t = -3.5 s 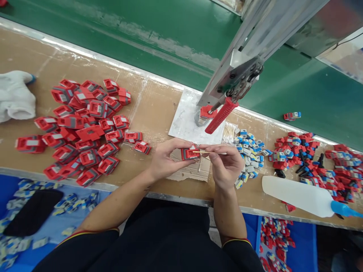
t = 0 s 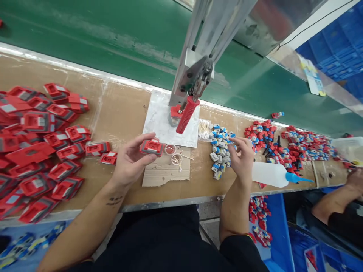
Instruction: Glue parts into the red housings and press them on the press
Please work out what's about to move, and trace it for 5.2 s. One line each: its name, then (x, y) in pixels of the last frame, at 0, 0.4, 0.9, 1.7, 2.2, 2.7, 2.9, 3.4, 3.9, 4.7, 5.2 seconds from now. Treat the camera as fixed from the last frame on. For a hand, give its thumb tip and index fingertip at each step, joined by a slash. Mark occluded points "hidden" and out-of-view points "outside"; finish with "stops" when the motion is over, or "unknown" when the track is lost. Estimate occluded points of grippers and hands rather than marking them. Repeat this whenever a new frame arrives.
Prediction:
red housing with grey stripes: (151, 147) (154, 151) (175, 177) (166, 183) (170, 179) (170, 180) (177, 193) (150, 181) (54, 158) (113, 129) (176, 104)
red housing with blue and white insert: (177, 112) (177, 112) (177, 112) (177, 112) (177, 112) (177, 112) (177, 112) (177, 112) (177, 112) (217, 107) (231, 104)
blue, white and yellow insert: hidden hidden (203, 172) (189, 178) (182, 180) (181, 185) (183, 198) (162, 185) (83, 161) (130, 138) hidden
red-handled press lever: (187, 116) (187, 116) (187, 116) (187, 116) (187, 116) (187, 116) (187, 116) (187, 116) (212, 124) outside outside
left hand: (158, 155)/(154, 136) (158, 156)/(154, 138) (173, 178)/(175, 157) (173, 185)/(168, 171) (173, 183)/(174, 163) (184, 194)/(180, 163) (183, 203)/(191, 184) (161, 189)/(154, 163) (85, 168)/(63, 144) (133, 137)/(119, 121) (175, 115)/(171, 101)
right hand: (223, 144)/(220, 139) (217, 142)/(216, 135) (209, 174)/(209, 164) (183, 181)/(182, 173) (175, 181)/(181, 173) (184, 188)/(185, 177) (186, 210)/(181, 171) (204, 189)/(201, 159) (243, 183)/(222, 119) (201, 110)/(206, 109) (232, 65)/(238, 51)

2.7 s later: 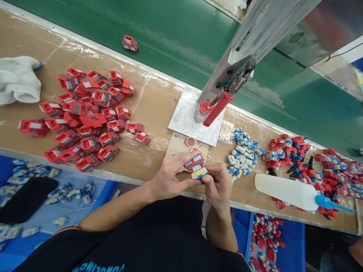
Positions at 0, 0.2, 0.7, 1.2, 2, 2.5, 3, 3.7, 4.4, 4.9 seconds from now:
red housing with grey stripes: (194, 162) (200, 172) (182, 154) (121, 118) (161, 107) (208, 99) (205, 105) stops
red housing with grey stripes: (130, 44) (130, 44) (130, 44) (130, 44) (130, 44) (130, 44) (130, 44) (130, 44) (190, 67) (165, 123)
red housing with blue and white insert: (205, 107) (205, 107) (205, 107) (205, 107) (248, 107) (270, 102) stops
blue, white and yellow insert: (199, 172) (201, 183) (184, 165) (130, 130) (165, 120) hidden hidden hidden hidden hidden
red-handled press lever: (217, 110) (217, 110) (217, 110) (251, 111) (291, 4) (291, 4) (234, 123) (215, 110) stops
left hand: (200, 182)/(203, 152) (199, 188)/(212, 170) (182, 170)/(182, 145) (132, 134)/(120, 114) (169, 119)/(160, 105) (202, 111)/(203, 97) (204, 114)/(203, 106) (202, 117)/(205, 111) (191, 78)/(193, 76) (183, 132)/(180, 117)
right hand: (202, 175)/(202, 168) (201, 194)/(201, 160) (224, 178)/(224, 150) (274, 168)/(268, 102) (227, 111)/(233, 111) (270, 71)/(280, 58) (231, 129)/(213, 127) (203, 122)/(214, 126) (207, 171)/(210, 163) (195, 149)/(192, 151)

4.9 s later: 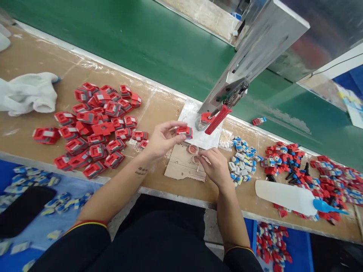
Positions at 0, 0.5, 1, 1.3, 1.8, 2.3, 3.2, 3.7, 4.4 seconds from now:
red housing with grey stripes: (184, 131) (199, 124) (202, 134) (199, 135) (196, 135) (197, 133) (199, 131) (199, 131) (199, 134)
cotton swab: (201, 156) (217, 156) (205, 153) (202, 153) (201, 153) (202, 152) (199, 155) stops
left hand: (189, 139)/(185, 126) (193, 156)/(192, 142) (196, 160)/(197, 148) (196, 162)/(197, 149) (196, 161)/(197, 149) (195, 159)/(197, 149) (192, 155)/(195, 146) (193, 154)/(194, 146) (193, 156)/(199, 149)
right hand: (198, 156)/(195, 157) (219, 155)/(220, 157) (209, 151)/(213, 151) (206, 152)/(210, 150) (206, 155)/(207, 150) (207, 154)/(207, 149) (204, 158)/(197, 156) (206, 157)/(202, 155) (205, 155)/(206, 153)

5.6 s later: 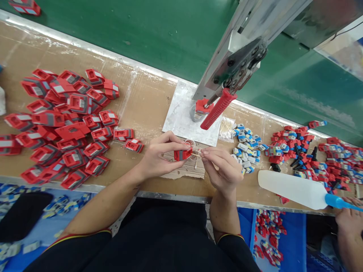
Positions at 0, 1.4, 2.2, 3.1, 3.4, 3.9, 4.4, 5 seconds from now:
red housing with grey stripes: (183, 153) (173, 143) (194, 164) (195, 170) (192, 180) (183, 183) (112, 158) (142, 131)
blue, white and yellow insert: hidden (235, 133) (232, 180) (206, 182) (202, 198) (188, 201) (103, 178) (146, 143)
cotton swab: (197, 154) (204, 156) stops
red-handled press lever: (217, 110) (217, 110) (217, 110) (217, 110) (217, 110) (217, 110) (286, 106) hidden
left hand: (186, 156)/(192, 149) (181, 154)/(173, 139) (198, 159)/(204, 158) (206, 198)/(203, 161) (206, 220)/(206, 172) (185, 208)/(193, 180) (108, 188)/(107, 152) (148, 151)/(139, 124)
right hand: (202, 158)/(199, 154) (235, 136)/(231, 127) (231, 194)/(230, 179) (201, 187)/(203, 171) (218, 220)/(216, 182) (204, 212)/(201, 173) unknown

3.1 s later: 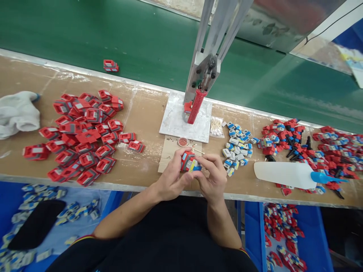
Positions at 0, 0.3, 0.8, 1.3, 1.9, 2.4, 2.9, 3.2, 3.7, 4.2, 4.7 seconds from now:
red housing with grey stripes: (188, 107) (188, 107) (188, 107) (188, 107) (195, 106) (220, 94) (230, 89) stops
red housing with grey stripes: (188, 161) (185, 170) (175, 175) (104, 150) (134, 129) (156, 108) (186, 103) (192, 106) stops
blue, white and yellow insert: (195, 165) (192, 179) (182, 185) (111, 162) (144, 138) (161, 116) hidden hidden hidden hidden hidden
red-handled press lever: (196, 107) (196, 107) (196, 107) (224, 91) outside outside outside (253, 5) (210, 111) (205, 112) (199, 114)
left hand: (193, 176)/(192, 150) (197, 198)/(195, 158) (180, 192)/(184, 166) (115, 168)/(114, 144) (145, 143)/(139, 124) (164, 113)/(158, 96) (189, 113)/(186, 101) (194, 115)/(192, 104) (194, 116)/(193, 105) stops
right hand: (190, 170)/(191, 156) (203, 191)/(200, 162) (191, 187)/(188, 157) (230, 139)/(196, 86) (190, 111)/(195, 104) (216, 85)/(219, 83) unknown

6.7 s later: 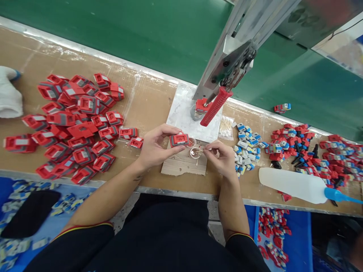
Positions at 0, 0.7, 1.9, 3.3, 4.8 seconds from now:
red housing with grey stripes: (180, 140) (177, 150) (164, 144) (177, 142) (189, 138)
cotton swab: (205, 150) (212, 148) (197, 148) (197, 152) (195, 149)
left hand: (186, 148)/(180, 136) (192, 158)/(188, 144) (192, 157)/(190, 145) (191, 154)/(192, 146) (186, 151)/(183, 137)
right hand: (204, 150)/(205, 151) (216, 148)/(220, 148) (202, 150)/(206, 150) (202, 151)/(203, 153) (197, 162)/(194, 159)

